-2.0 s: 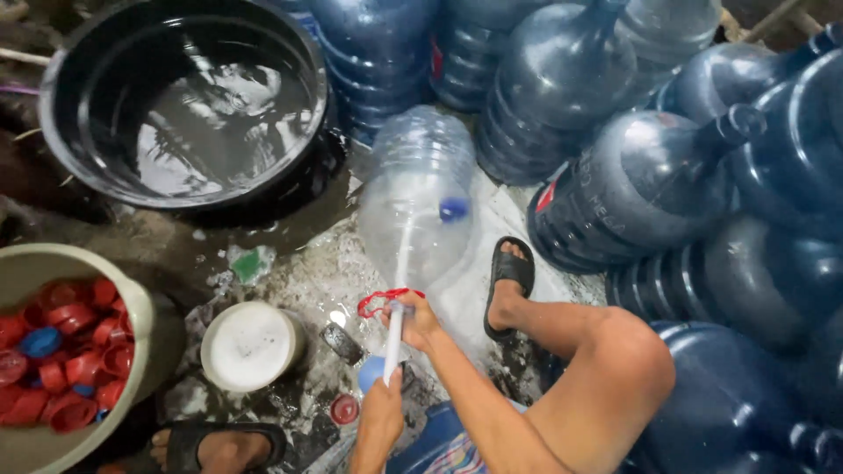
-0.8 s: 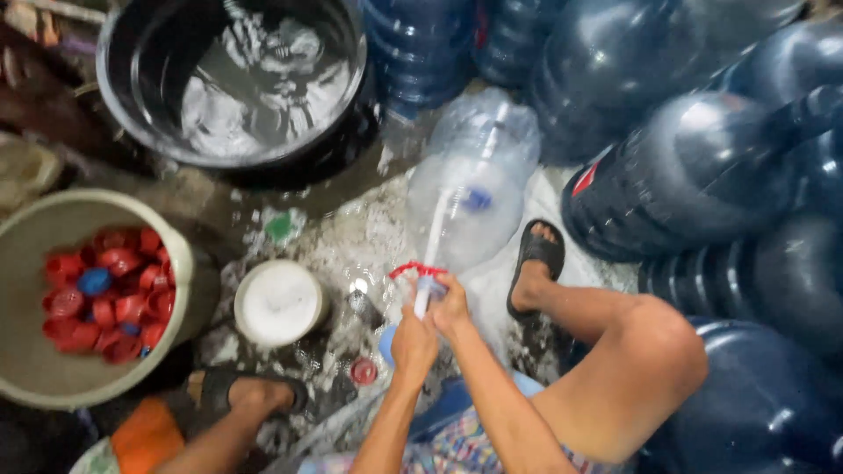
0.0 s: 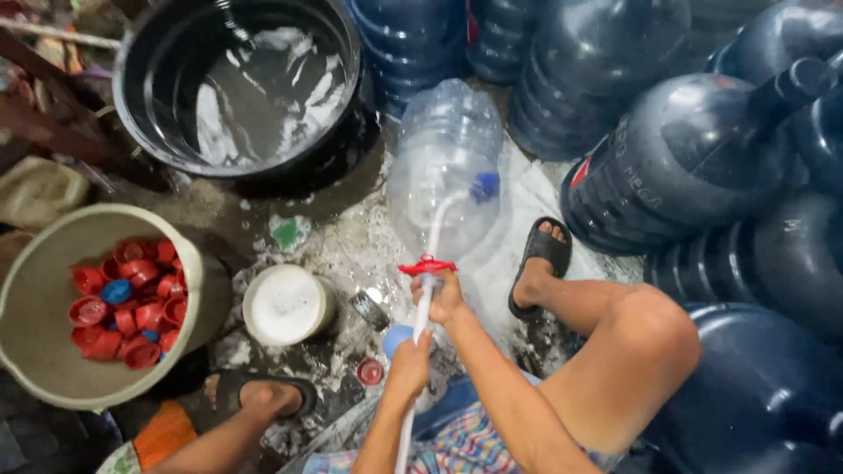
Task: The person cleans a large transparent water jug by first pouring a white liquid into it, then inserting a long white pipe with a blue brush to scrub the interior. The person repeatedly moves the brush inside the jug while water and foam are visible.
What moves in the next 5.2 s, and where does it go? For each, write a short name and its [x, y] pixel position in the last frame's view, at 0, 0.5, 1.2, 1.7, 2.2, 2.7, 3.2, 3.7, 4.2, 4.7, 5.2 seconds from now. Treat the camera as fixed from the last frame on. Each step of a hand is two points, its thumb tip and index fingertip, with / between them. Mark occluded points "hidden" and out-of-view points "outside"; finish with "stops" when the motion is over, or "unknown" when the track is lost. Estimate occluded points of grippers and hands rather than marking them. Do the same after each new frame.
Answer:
clear plastic water jug with red handle: [445, 178] [447, 174] [448, 178] [454, 177] [462, 176] [457, 173] [443, 177] [425, 189] stops
long white pipe with blue brush head: [423, 313] [428, 316] [418, 307] [421, 313] [414, 318] [417, 322] [419, 327] [415, 331] stops
left hand: [425, 327]/[428, 351] [420, 344]/[423, 380] [427, 305]/[424, 327] [419, 326]/[420, 356] [414, 350]/[416, 370] [419, 330]/[420, 352] [418, 338]/[420, 365] [415, 338]/[415, 368] [415, 337]/[416, 361] stops
right hand: [434, 266]/[424, 260] [435, 261]/[430, 256] [435, 271]/[415, 265] [435, 274]/[419, 267] [423, 267]/[417, 263] [421, 268]/[426, 268] [420, 272]/[420, 265] [455, 255]/[484, 240] [443, 225]/[487, 212] stops

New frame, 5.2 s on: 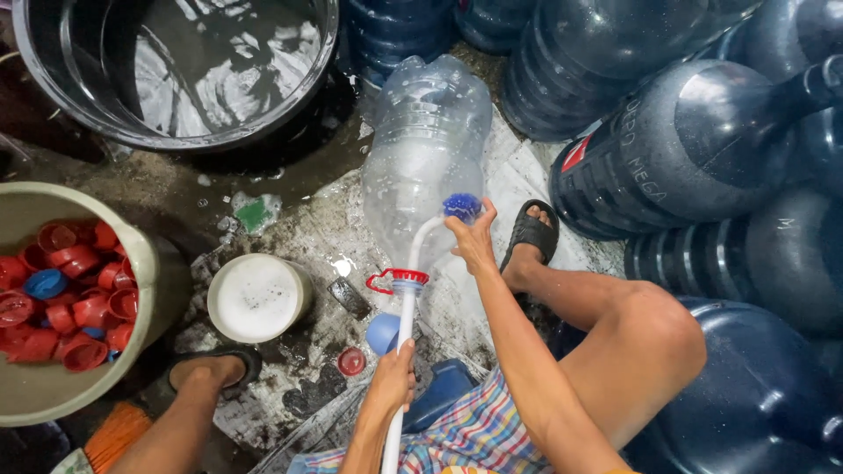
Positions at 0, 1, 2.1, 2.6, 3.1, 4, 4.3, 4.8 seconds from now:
clear plastic water jug with red handle: [425, 166] [441, 155] [428, 152] [437, 174] [454, 172] [418, 164] [438, 168] [464, 172]
long white pipe with blue brush head: [406, 327] [424, 324] [408, 305] [406, 307] [406, 305] [398, 311] [410, 310] [419, 329]
left hand: [410, 337]/[412, 364] [413, 347]/[416, 377] [414, 343]/[416, 320] [417, 317]/[405, 326] [408, 359]/[401, 367] [400, 357]/[406, 390] [408, 357]/[412, 384] [413, 363]/[414, 390]
right hand: [446, 216]/[482, 198] [424, 255]/[414, 255] [412, 258]/[403, 262] [442, 281]/[403, 273] [424, 267]/[401, 264] [419, 263]/[398, 264] [448, 268]/[407, 265] [401, 266]/[408, 264]

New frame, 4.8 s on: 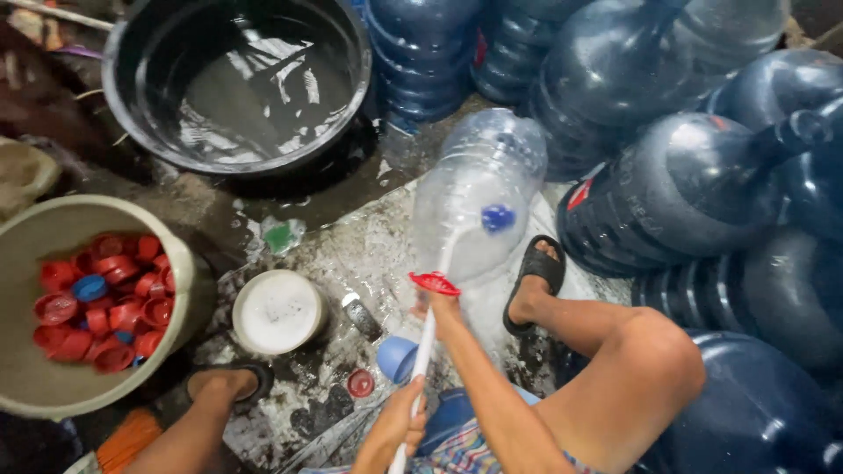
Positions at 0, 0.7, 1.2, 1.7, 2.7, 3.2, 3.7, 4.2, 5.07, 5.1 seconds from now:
clear plastic water jug with red handle: [476, 200] [449, 193] [443, 188] [457, 198] [445, 197] [428, 224] [418, 236] [430, 226] [420, 227] [421, 227]
long white pipe with blue brush head: [427, 342] [421, 330] [409, 307] [424, 309] [413, 151] [385, 326] [401, 341] [434, 332] [430, 323] [430, 323]
left hand: [420, 375]/[419, 401] [420, 356]/[425, 378] [409, 374]/[403, 375] [410, 348]/[414, 373] [455, 196]/[431, 212] [352, 396]/[375, 374] [380, 435]/[370, 394] [415, 424]/[402, 392] [412, 401]/[412, 410] [412, 401]/[413, 406]
right hand: [413, 284]/[420, 283] [413, 291]/[401, 283] [414, 280]/[403, 286] [422, 287]/[410, 292] [422, 184]/[380, 199] [393, 275]/[363, 291] [398, 333]/[381, 341] [429, 323]/[411, 333] [414, 332]/[400, 340] [415, 330]/[401, 338]

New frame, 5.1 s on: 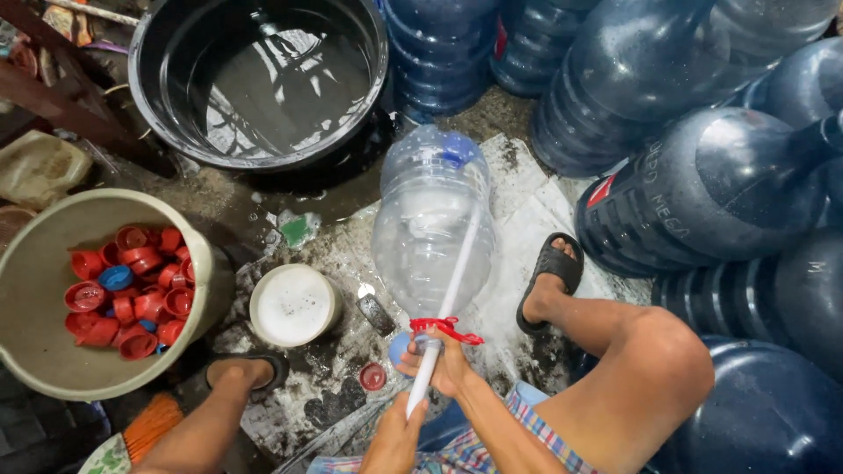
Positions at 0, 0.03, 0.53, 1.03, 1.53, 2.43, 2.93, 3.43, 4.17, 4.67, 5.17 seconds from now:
clear plastic water jug with red handle: [432, 226] [433, 227] [441, 217] [462, 197] [437, 207] [445, 194] [429, 238] [418, 259] [438, 234] stops
long white pipe with blue brush head: [441, 323] [441, 323] [444, 301] [456, 308] [429, 312] [419, 288] [395, 311] [390, 299] [410, 274] [437, 313] [442, 291]
left hand: [422, 401]/[422, 409] [422, 400]/[423, 405] [428, 389]/[427, 392] [432, 396]/[426, 395] [420, 385]/[418, 374] [415, 348]/[413, 352] [399, 363]/[395, 352] [379, 369]/[388, 367] [417, 348]/[404, 351] [418, 401]/[418, 391] [424, 374]/[409, 364]
right hand: [425, 331]/[411, 338] [426, 330]/[412, 337] [440, 305]/[419, 308] [451, 286]/[432, 288] [413, 309]/[408, 308] [418, 284]/[407, 294] [389, 333]/[378, 353] [493, 240]/[501, 227] [468, 301]/[462, 293] [433, 323]/[413, 323] [446, 330]/[411, 323]

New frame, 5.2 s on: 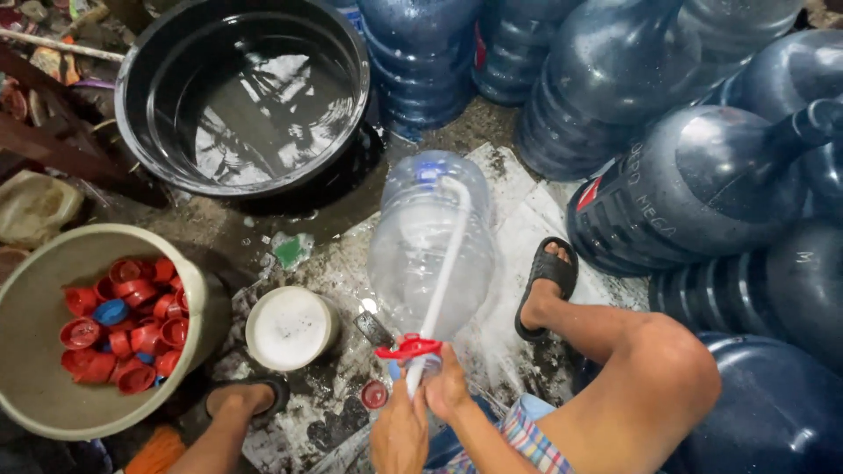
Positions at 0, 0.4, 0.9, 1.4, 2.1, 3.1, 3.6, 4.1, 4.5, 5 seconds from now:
clear plastic water jug with red handle: [432, 250] [437, 240] [435, 244] [438, 246] [438, 245] [436, 238] [440, 225] [446, 218] [425, 225] [419, 191]
long white pipe with blue brush head: [436, 305] [443, 328] [437, 317] [433, 337] [432, 335] [422, 346] [429, 315] [272, 245] [473, 71] [412, 52]
left hand: [422, 391]/[408, 381] [434, 435]/[435, 395] [420, 425]/[406, 412] [270, 393]/[251, 401] [432, 457]/[417, 414] [261, 391]/[251, 399] [421, 434]/[415, 391] [356, 271]/[369, 243] [491, 73]/[464, 87] [449, 125]/[425, 96]
right hand: [441, 345]/[407, 339] [433, 346]/[420, 334] [418, 342]/[415, 341] [421, 350]/[420, 342] [419, 349]/[419, 343] [413, 338]/[409, 336] [427, 322]/[419, 320] [434, 206]/[402, 223] [470, 174]/[489, 140] [429, 13]/[415, 58]

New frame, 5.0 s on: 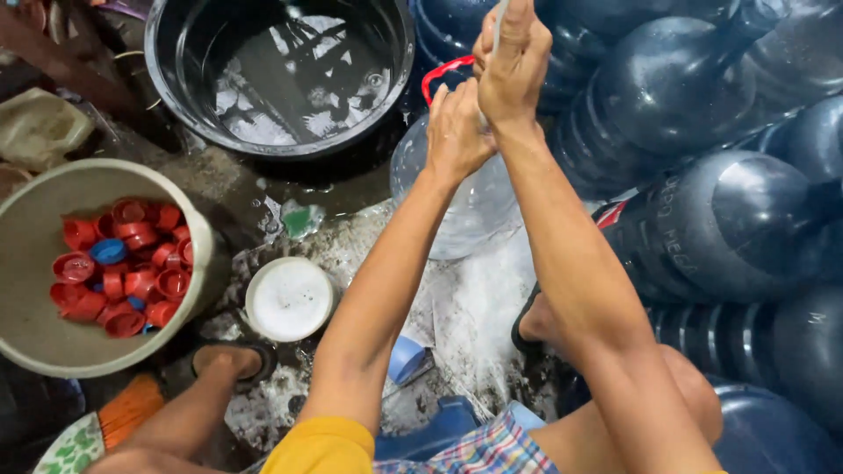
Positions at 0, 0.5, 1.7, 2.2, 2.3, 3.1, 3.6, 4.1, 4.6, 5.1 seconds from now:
clear plastic water jug with red handle: [458, 184] [456, 191] [482, 205] [487, 229] [485, 226] [437, 223] [436, 230] [444, 226] [472, 196] [501, 198]
long white pipe with blue brush head: [497, 39] [467, 35] [513, 119] [525, 138] [521, 136] [274, 241] [401, 337] [412, 355] [406, 342] [430, 342]
left hand: [503, 122]/[485, 89] [497, 135]/[475, 126] [530, 162]/[495, 115] [536, 174]/[514, 147] [532, 167]/[508, 146] [362, 224]/[371, 188] [419, 351]/[384, 308] [400, 399]/[414, 421] [386, 425]/[384, 447] [402, 418]/[407, 453]
right hand: [530, 2]/[495, 47] outside/[461, 41] [515, 12]/[510, 65] [549, 39]/[520, 70] [531, 63]/[518, 48] [436, 279]/[382, 293] [399, 316]/[384, 323] [412, 316]/[390, 328] [419, 285]/[420, 288] [442, 285]/[456, 291]

